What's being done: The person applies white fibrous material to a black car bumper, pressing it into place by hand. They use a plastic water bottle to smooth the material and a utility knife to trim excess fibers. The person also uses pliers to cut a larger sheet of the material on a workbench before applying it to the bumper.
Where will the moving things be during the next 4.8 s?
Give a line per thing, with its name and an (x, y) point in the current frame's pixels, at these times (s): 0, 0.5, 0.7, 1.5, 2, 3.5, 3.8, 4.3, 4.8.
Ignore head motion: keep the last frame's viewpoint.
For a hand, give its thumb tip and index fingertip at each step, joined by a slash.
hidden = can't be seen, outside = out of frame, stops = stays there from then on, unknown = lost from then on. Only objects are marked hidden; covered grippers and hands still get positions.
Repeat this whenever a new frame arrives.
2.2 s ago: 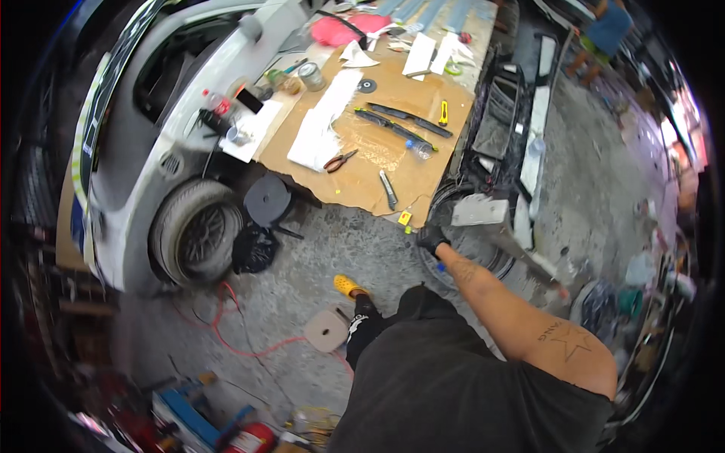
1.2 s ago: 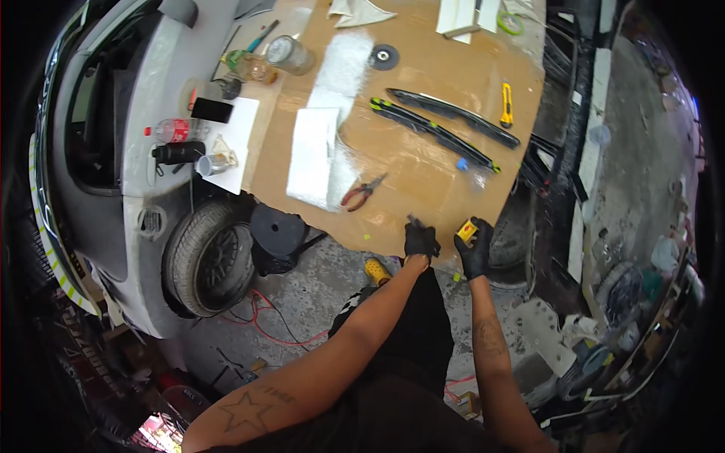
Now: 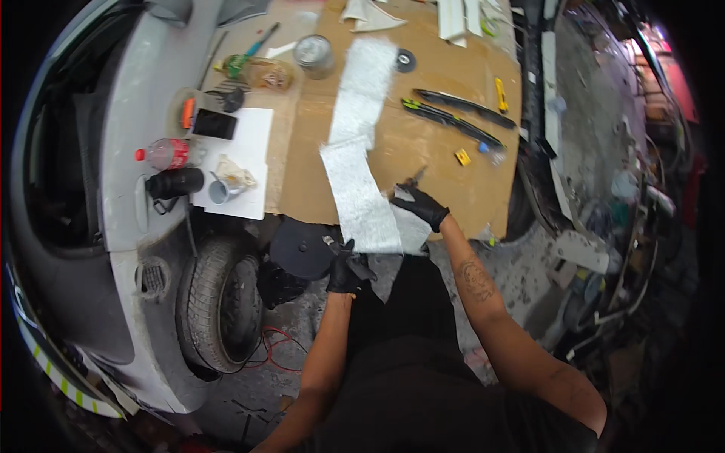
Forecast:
grey and black utility knife: (343, 254) (433, 242) (421, 236) (411, 194) (401, 158) (366, 200) (337, 189) (332, 189) (356, 206)
red-handled pliers: (411, 181) (411, 181) (411, 181) (411, 181) (411, 181) (411, 181) (411, 181) (411, 181) (360, 213)
long white fiberglass sheet: (357, 176) (393, 172) (443, 125) (511, 136) (420, 142) (374, 184) (352, 171) (346, 163) (344, 170)
left hand: (350, 243)/(353, 241) (424, 221)/(424, 223) (409, 238)/(405, 237) (511, 172)/(497, 154) (384, 156)/(367, 146) (336, 192)/(331, 181) (324, 175)/(320, 169) (335, 181)/(328, 168) (365, 224)/(354, 213)
right hand: (394, 203)/(400, 190) (485, 245)/(478, 240) (490, 240)/(496, 237) (490, 254)/(493, 248) (490, 231)/(492, 224) (479, 213)/(485, 208) (483, 218)/(495, 214) (371, 185)/(368, 165) (346, 157)/(334, 153)

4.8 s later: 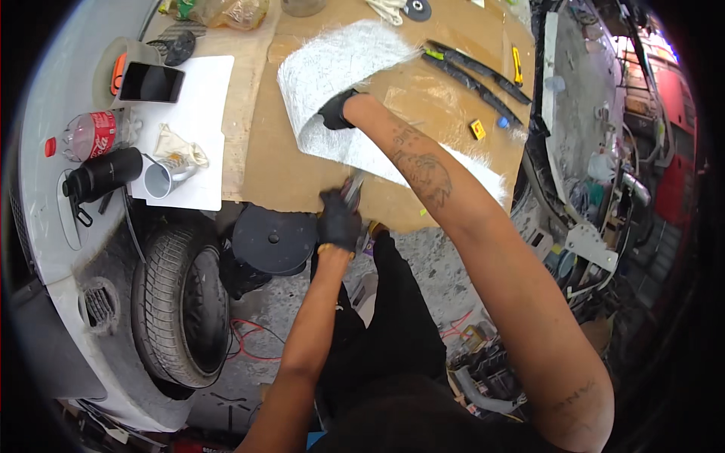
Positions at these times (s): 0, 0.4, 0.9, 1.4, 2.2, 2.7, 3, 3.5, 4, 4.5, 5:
grey and black utility knife: (352, 190) (363, 206) (377, 226) (417, 211) (367, 163) (343, 215) (370, 206) (473, 194) (469, 191) (374, 159) (339, 150)
red-handled pliers: (350, 195) (335, 158) (351, 150) stops
long white fiberglass sheet: (328, 138) (299, 128) (347, 139) stops
left hand: (356, 209)/(341, 194) (339, 170)/(316, 153) (376, 245)/(373, 226) (415, 236)/(409, 224) (370, 179)/(355, 184) (345, 229)/(332, 219) (369, 219)/(363, 197) (464, 197)/(459, 190) (455, 192)/(458, 187) (360, 162)/(351, 163) (319, 158)/(326, 149)
right hand: (332, 121)/(314, 115) (306, 116)/(297, 107) (443, 197)/(453, 178) (435, 185)/(447, 154) (396, 175)/(398, 149) (396, 176)/(399, 148) (471, 191)/(496, 177) (476, 204)/(496, 202) (478, 200)/(495, 203) (478, 200)/(496, 202) (476, 199)/(490, 205)

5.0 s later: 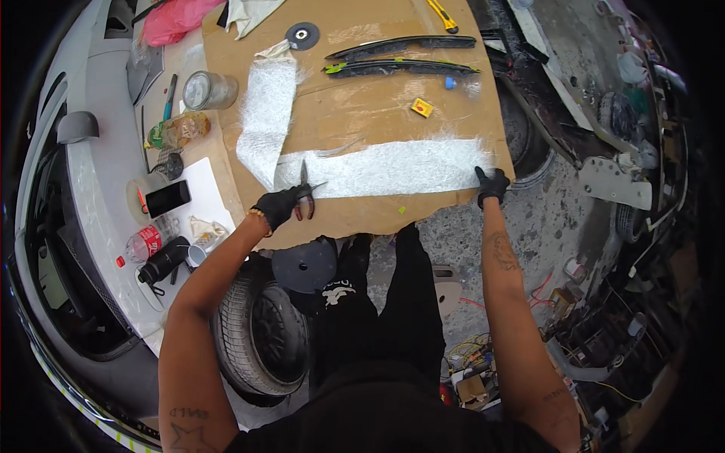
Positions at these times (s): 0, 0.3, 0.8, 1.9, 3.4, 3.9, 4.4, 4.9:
grey and black utility knife: (304, 191) (308, 163) (304, 150) stops
long white fiberglass sheet: (317, 172) (317, 172) (317, 172) (308, 166) (422, 132) stops
narrow white fiberglass strip: hidden hidden hidden (508, 235) (542, 351) (630, 278) (679, 157) (641, 63)
left hand: (293, 203)/(297, 193) (306, 180)/(300, 159) (398, 176)/(393, 143) (378, 141)/(356, 126) (533, 219)/(526, 219) (621, 221)/(618, 215) (675, 167)/(672, 152) (652, 77)/(649, 72)
right hand: (475, 170)/(495, 169) (466, 171)/(485, 169) (465, 188)/(469, 194) (533, 226)/(533, 221) (550, 363)/(547, 359) (629, 282)/(628, 279) (682, 161)/(680, 151) (661, 77)/(659, 67)

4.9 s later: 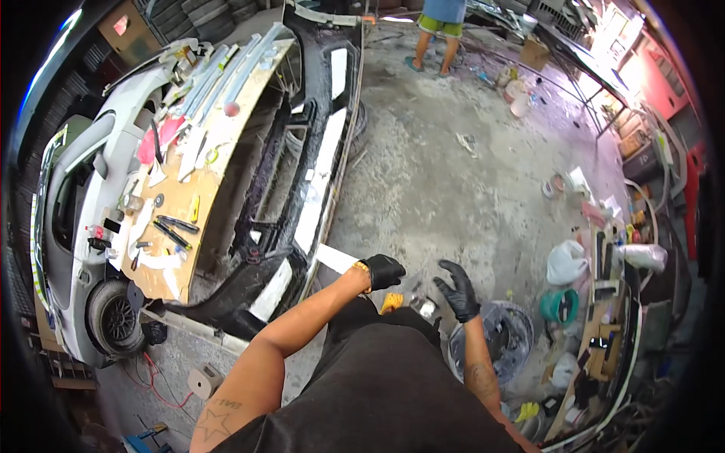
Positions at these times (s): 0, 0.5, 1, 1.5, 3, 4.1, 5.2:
narrow white fiberglass strip: (343, 262) (379, 164) (341, 106) (318, 203) (346, 182) (343, 167) (345, 179)
short white fiberglass strip: hidden hidden hidden (336, 101) (330, 132) stops
left hand: (397, 283)/(396, 276) (371, 169)/(369, 167) (336, 102)/(338, 111) (313, 202)/(318, 204) (343, 194)/(346, 196) (341, 184)/(337, 181) (341, 197)/(336, 195)
right hand: (435, 283)/(442, 264) (401, 160)/(402, 157) (353, 90)/(355, 94) (325, 111)/(329, 112) (347, 169)/(352, 169) (344, 143)/(348, 155) (351, 166)/(352, 163)

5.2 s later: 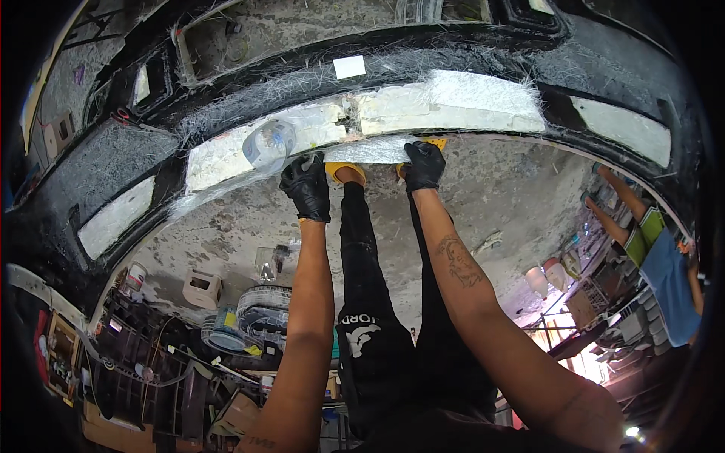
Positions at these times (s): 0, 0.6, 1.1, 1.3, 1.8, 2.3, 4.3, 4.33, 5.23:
narrow white fiberglass strip: (368, 151) (367, 151) (363, 148) (359, 147) (355, 144) (374, 142) stops
left hand: (320, 169)/(321, 154) (324, 168)/(324, 156) (325, 160)/(322, 150) (326, 161)/(322, 152) (324, 162)/(318, 150) (350, 153)/(350, 139) (345, 157)/(351, 141) (345, 157)/(351, 141) (361, 155)/(365, 140)
right hand: (407, 145)/(415, 145) (409, 144)/(420, 141) (395, 162)/(382, 143) (393, 156)/(381, 139) (388, 148)/(377, 131) (402, 145)/(395, 134) (408, 144)/(399, 133) (408, 144)/(399, 134) (405, 153)/(397, 141)

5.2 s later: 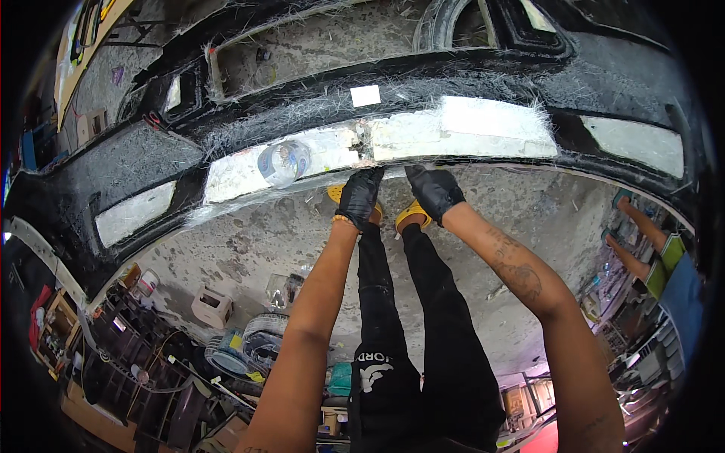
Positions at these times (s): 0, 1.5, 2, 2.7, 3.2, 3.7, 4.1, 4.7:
narrow white fiberglass strip: (391, 172) (362, 173) stops
short white fiberglass strip: (493, 118) (493, 118) (493, 118) (493, 128) (467, 192) (459, 178) (461, 172) (462, 172)
left hand: (375, 183)/(380, 168) (314, 281)/(311, 279) (306, 251)/(312, 249) (444, 136)/(432, 126) (422, 183)/(412, 182) (412, 174)/(393, 177) (421, 170)/(397, 173) (421, 174)/(427, 186)
right hand: (418, 182)/(410, 170) (355, 228)/(349, 215) (503, 171)/(510, 155) (542, 129)/(541, 117) (512, 185)/(504, 182) (500, 176)/(498, 179) (502, 167)/(501, 171) (501, 167)/(499, 176)

